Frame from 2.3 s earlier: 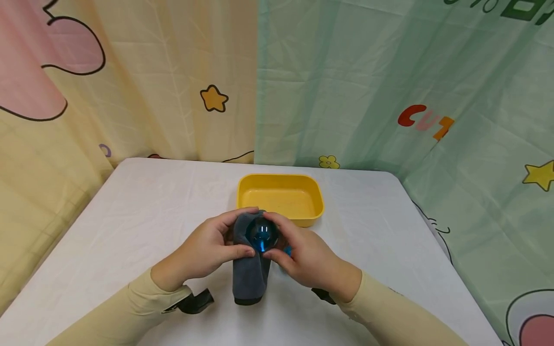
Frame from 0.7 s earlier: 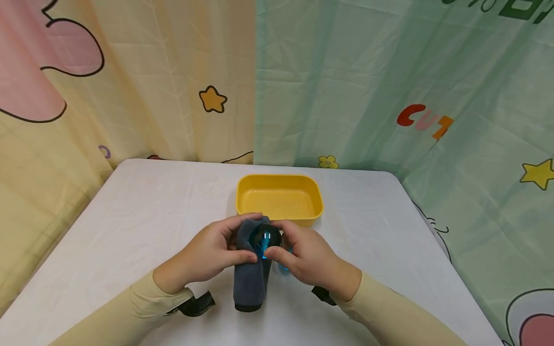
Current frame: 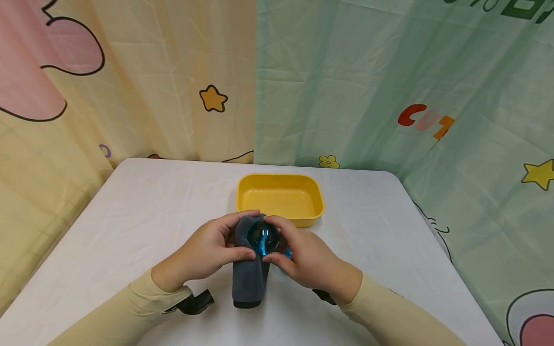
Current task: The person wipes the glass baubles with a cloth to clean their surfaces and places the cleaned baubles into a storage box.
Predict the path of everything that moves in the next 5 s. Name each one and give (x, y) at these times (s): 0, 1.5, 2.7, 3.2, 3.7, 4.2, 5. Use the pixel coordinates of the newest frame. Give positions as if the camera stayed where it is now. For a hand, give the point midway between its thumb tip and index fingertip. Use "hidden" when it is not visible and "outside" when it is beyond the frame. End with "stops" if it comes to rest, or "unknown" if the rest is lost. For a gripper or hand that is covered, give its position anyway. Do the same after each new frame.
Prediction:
dark gray cloth: (248, 264) (248, 264) (240, 256) (220, 250) (212, 247) (208, 248) (208, 250)
blue glass bauble: (263, 237) (265, 237) (263, 233) (277, 207) (274, 190) (264, 189) (258, 198)
left hand: (256, 234) (257, 235) (240, 232) (217, 229) (208, 226) (204, 226) (203, 229)
right hand: (262, 241) (261, 238) (261, 234) (273, 209) (269, 193) (258, 191) (254, 200)

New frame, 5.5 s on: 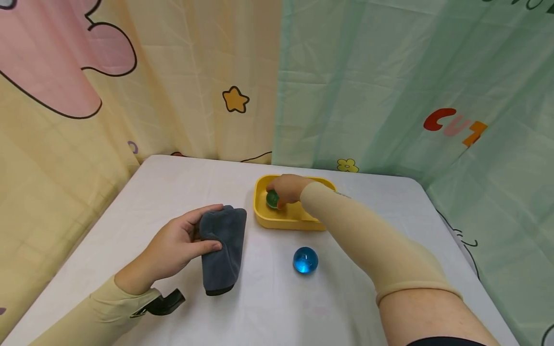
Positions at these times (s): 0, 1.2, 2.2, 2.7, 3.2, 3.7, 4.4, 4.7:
dark gray cloth: (224, 249) (233, 248) (236, 250) (237, 251) (239, 252) (242, 253) (256, 266) (259, 271)
blue glass bauble: (306, 260) (306, 260) (309, 260) (309, 259) (311, 259) (308, 257) (286, 247) (282, 248)
left hand: (221, 228) (230, 226) (234, 228) (236, 229) (238, 230) (240, 232) (259, 240) (265, 243)
right hand: (270, 201) (295, 253) (304, 263) (303, 263) (303, 262) (301, 262) (276, 251) (272, 249)

